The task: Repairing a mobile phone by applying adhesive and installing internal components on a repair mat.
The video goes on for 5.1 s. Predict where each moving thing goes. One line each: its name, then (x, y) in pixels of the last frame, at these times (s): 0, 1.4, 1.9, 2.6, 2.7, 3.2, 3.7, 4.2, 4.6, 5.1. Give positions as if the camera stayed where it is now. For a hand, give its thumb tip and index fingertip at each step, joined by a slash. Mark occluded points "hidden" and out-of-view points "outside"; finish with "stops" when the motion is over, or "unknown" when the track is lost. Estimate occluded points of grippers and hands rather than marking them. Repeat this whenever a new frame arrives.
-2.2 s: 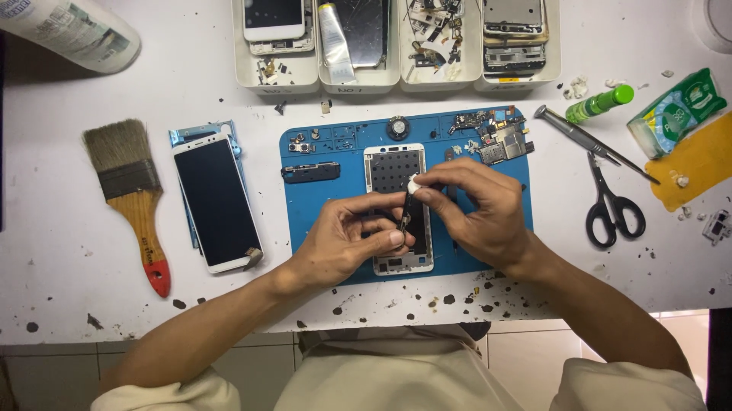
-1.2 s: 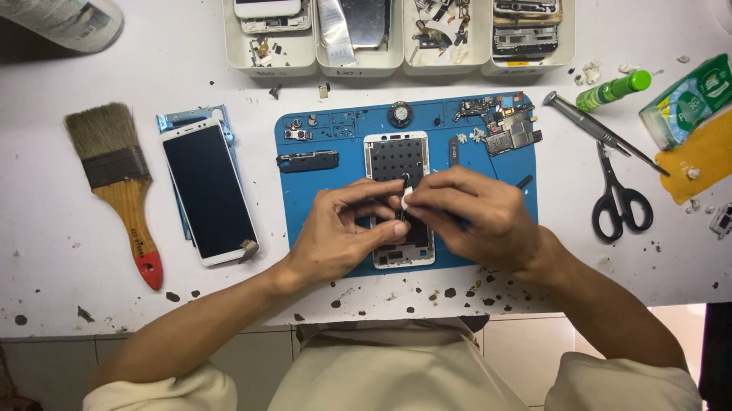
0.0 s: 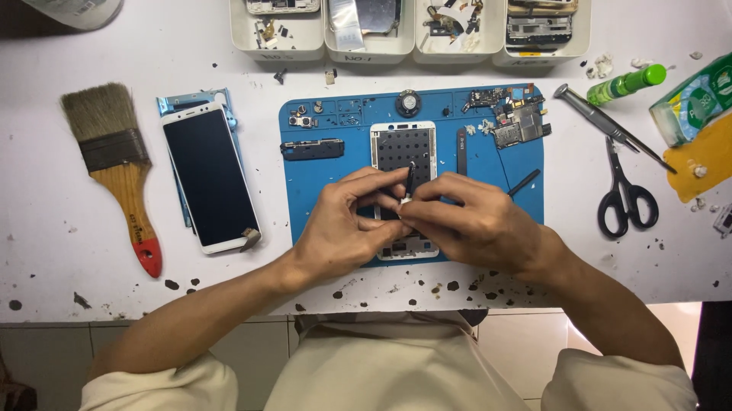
small white tissue wad: (405, 202) (445, 150) (429, 164) (417, 178) (417, 177) (419, 169) (421, 180) (416, 197) (413, 200) (421, 211)
thin black circuit board strip: (409, 186) (414, 182) (419, 178) (415, 176) (415, 176) (415, 182) (413, 171) stops
left hand: (409, 230)/(410, 173) (411, 219)/(410, 164) (403, 204)/(408, 169) (403, 204)/(405, 173) (404, 205)/(406, 174) (405, 209)/(407, 177) (405, 207)/(406, 174) (411, 219)/(413, 185) (409, 209)/(411, 172) (406, 210)/(407, 172)
right hand: (411, 209)/(404, 211) (449, 154)/(447, 145) (435, 166)/(431, 161) (419, 183)/(414, 180) (421, 178)/(416, 175) (426, 170)/(423, 165) (429, 179)/(424, 175) (422, 199)/(418, 194) (419, 196)/(415, 194) (426, 203)/(419, 201)

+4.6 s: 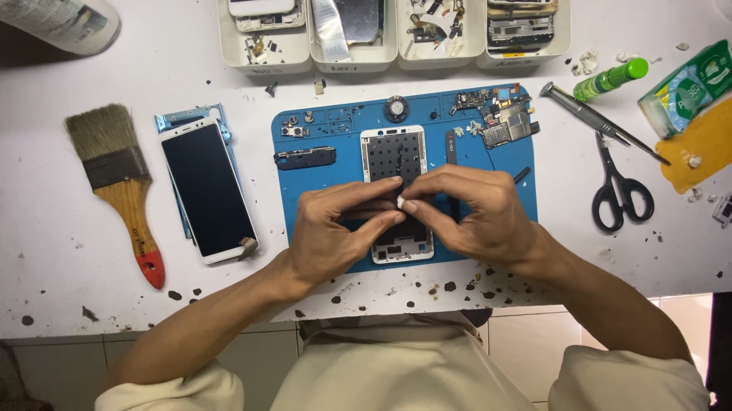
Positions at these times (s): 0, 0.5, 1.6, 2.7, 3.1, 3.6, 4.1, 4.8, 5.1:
small white tissue wad: (401, 202) (410, 212) (407, 183) (427, 169) (408, 177) (438, 175) (457, 188) hidden hidden
thin black circuit board strip: (401, 171) (399, 173) (401, 193) (397, 186) (399, 193) (399, 181) (374, 186) (390, 155) (389, 153)
left hand: (399, 211)/(398, 175) (397, 212)/(395, 175) (396, 227)/(397, 180) (394, 219)/(395, 186) (394, 226)/(399, 186) (379, 206)/(385, 171) (381, 201)/(381, 165) (270, 146)/(278, 124) (307, 161)/(316, 150)
right hand: (408, 198)/(403, 196) (415, 205)/(407, 203) (413, 191)/(409, 188) (435, 166)/(425, 156) (415, 186)/(413, 174) (441, 173)/(425, 170) (414, 187)/(410, 183) (421, 162)/(426, 165) (413, 146)/(427, 150)

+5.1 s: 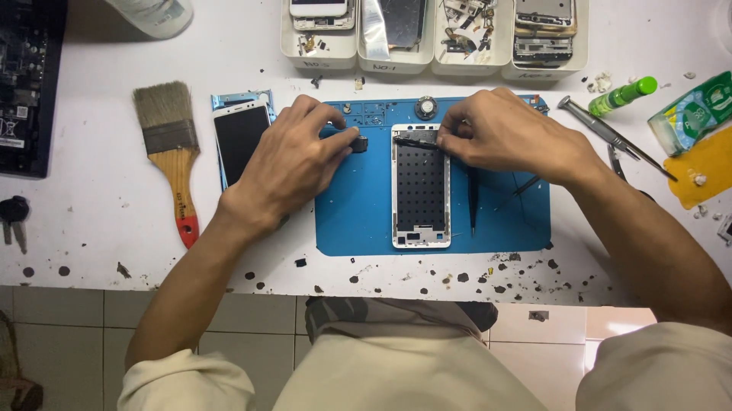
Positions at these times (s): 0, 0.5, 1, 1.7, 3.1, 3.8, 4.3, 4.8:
small white tissue wad: hidden hidden hidden hidden (519, 117) (464, 153) (436, 160) (434, 166)
black rectangular phone speaker module: (356, 145) (356, 145) (356, 145) (356, 145) (356, 118) (439, 148) (433, 164) (429, 162)
left hand: (344, 142)/(352, 133) (354, 135)/(347, 142) (343, 126)/(341, 127) (352, 108)/(346, 108) (347, 137)/(342, 103) (426, 179)/(427, 135) (429, 197)/(425, 155) (423, 198)/(417, 151)
right hand: (440, 138)/(451, 144) (471, 146)/(468, 136) (487, 149)/(487, 138) (487, 153)/(487, 140) (526, 125)/(523, 104) (477, 159)/(471, 138) (445, 167)/(435, 163) (442, 170)/(434, 165)

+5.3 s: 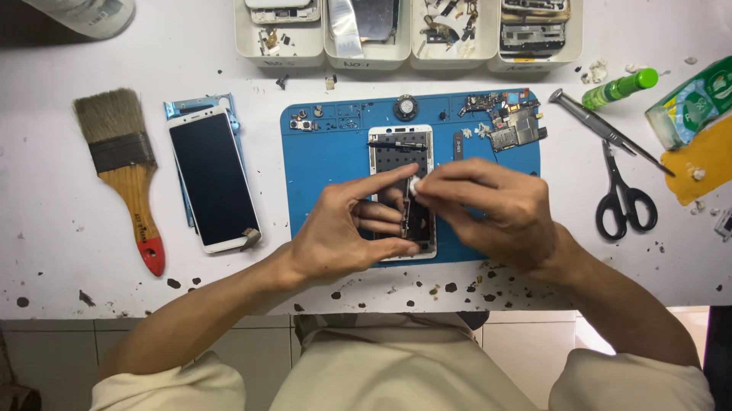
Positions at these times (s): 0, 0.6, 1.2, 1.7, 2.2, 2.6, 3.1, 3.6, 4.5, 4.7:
small white tissue wad: (415, 184) (405, 216) (411, 191) (437, 215) (460, 177) (422, 212) (418, 186) hidden hidden hidden
black rectangular phone speaker module: (413, 209) (410, 200) (412, 216) (410, 202) (413, 204) (411, 206) (414, 215) (412, 204) (335, 193) (332, 191)
left hand: (415, 253)/(412, 166) (414, 254)/(410, 169) (412, 254)/(411, 167) (410, 250)/(411, 153) (403, 252)/(410, 163) (407, 256)/(415, 167) (417, 264)/(420, 177) (415, 264)/(420, 179) (316, 186)/(317, 168) (311, 181)/(310, 158)
right hand: (422, 199)/(413, 198) (411, 218)/(407, 219) (417, 198)/(411, 197) (446, 214)/(427, 209) (463, 184)/(457, 167) (431, 202)/(425, 198) (423, 186)/(421, 180) (412, 218)/(408, 214) (597, 106)/(642, 81) (596, 89)/(615, 93)

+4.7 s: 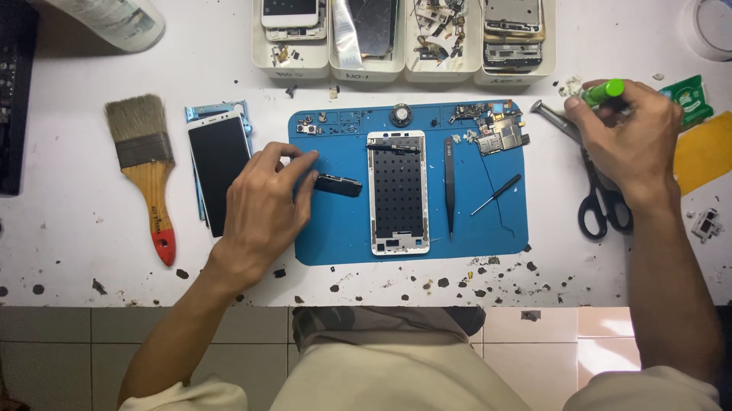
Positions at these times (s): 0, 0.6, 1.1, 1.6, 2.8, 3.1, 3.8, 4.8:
small white tissue wad: hidden hidden hidden hidden hidden hidden (466, 258) (416, 254)
small green flip-cap bottle: (599, 95) (405, 281) hidden hidden hidden hidden (388, 250) (396, 259)
left hand: (315, 175)/(315, 154) (422, 297)/(426, 280) (426, 299)/(428, 296) (427, 301)/(432, 294) (436, 305)/(430, 286) (434, 290)/(426, 285) (400, 269)/(393, 235) (407, 270)/(403, 248)
right hand: (573, 99)/(590, 103) (415, 287)/(418, 280) (420, 289)/(413, 277) (418, 292)/(414, 280) (411, 297)/(418, 291) (417, 299)/(420, 302) (461, 270)/(457, 243) (414, 267)/(418, 269)

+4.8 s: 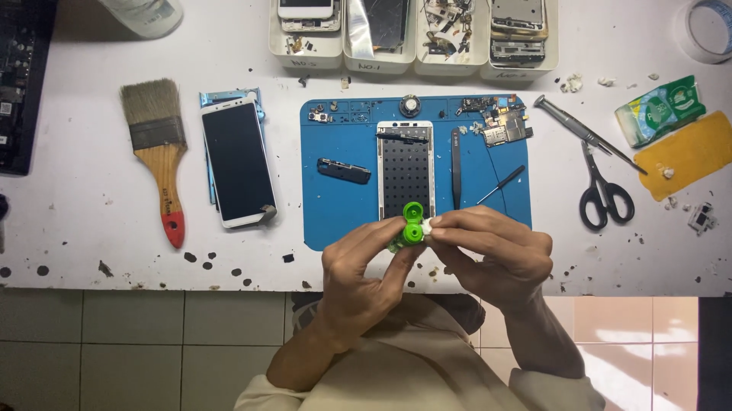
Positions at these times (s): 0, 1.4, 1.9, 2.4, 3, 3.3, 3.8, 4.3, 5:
small white tissue wad: (428, 227) (442, 220) (427, 224) (431, 218) (435, 209) (441, 220) (450, 189) (462, 190) (456, 204)
small green flip-cap bottle: (408, 233) (422, 225) (420, 226) (425, 220) (423, 211) (434, 213) (417, 207) (428, 207) (455, 194)
left hand: (418, 244)/(415, 221) (428, 235)/(422, 209) (423, 233)/(423, 208) (436, 244)/(421, 193) (406, 231)/(418, 191) (414, 220)/(427, 193) (429, 228)/(418, 176) (438, 226)/(432, 178) (436, 206)/(446, 182)
right hand: (426, 241)/(430, 240) (448, 224)/(450, 211) (434, 230)/(435, 218) (441, 222)/(435, 202) (439, 216)/(444, 203) (440, 223)/(460, 215) (455, 194)/(467, 173) (474, 191)/(476, 169) (459, 206)/(470, 199)

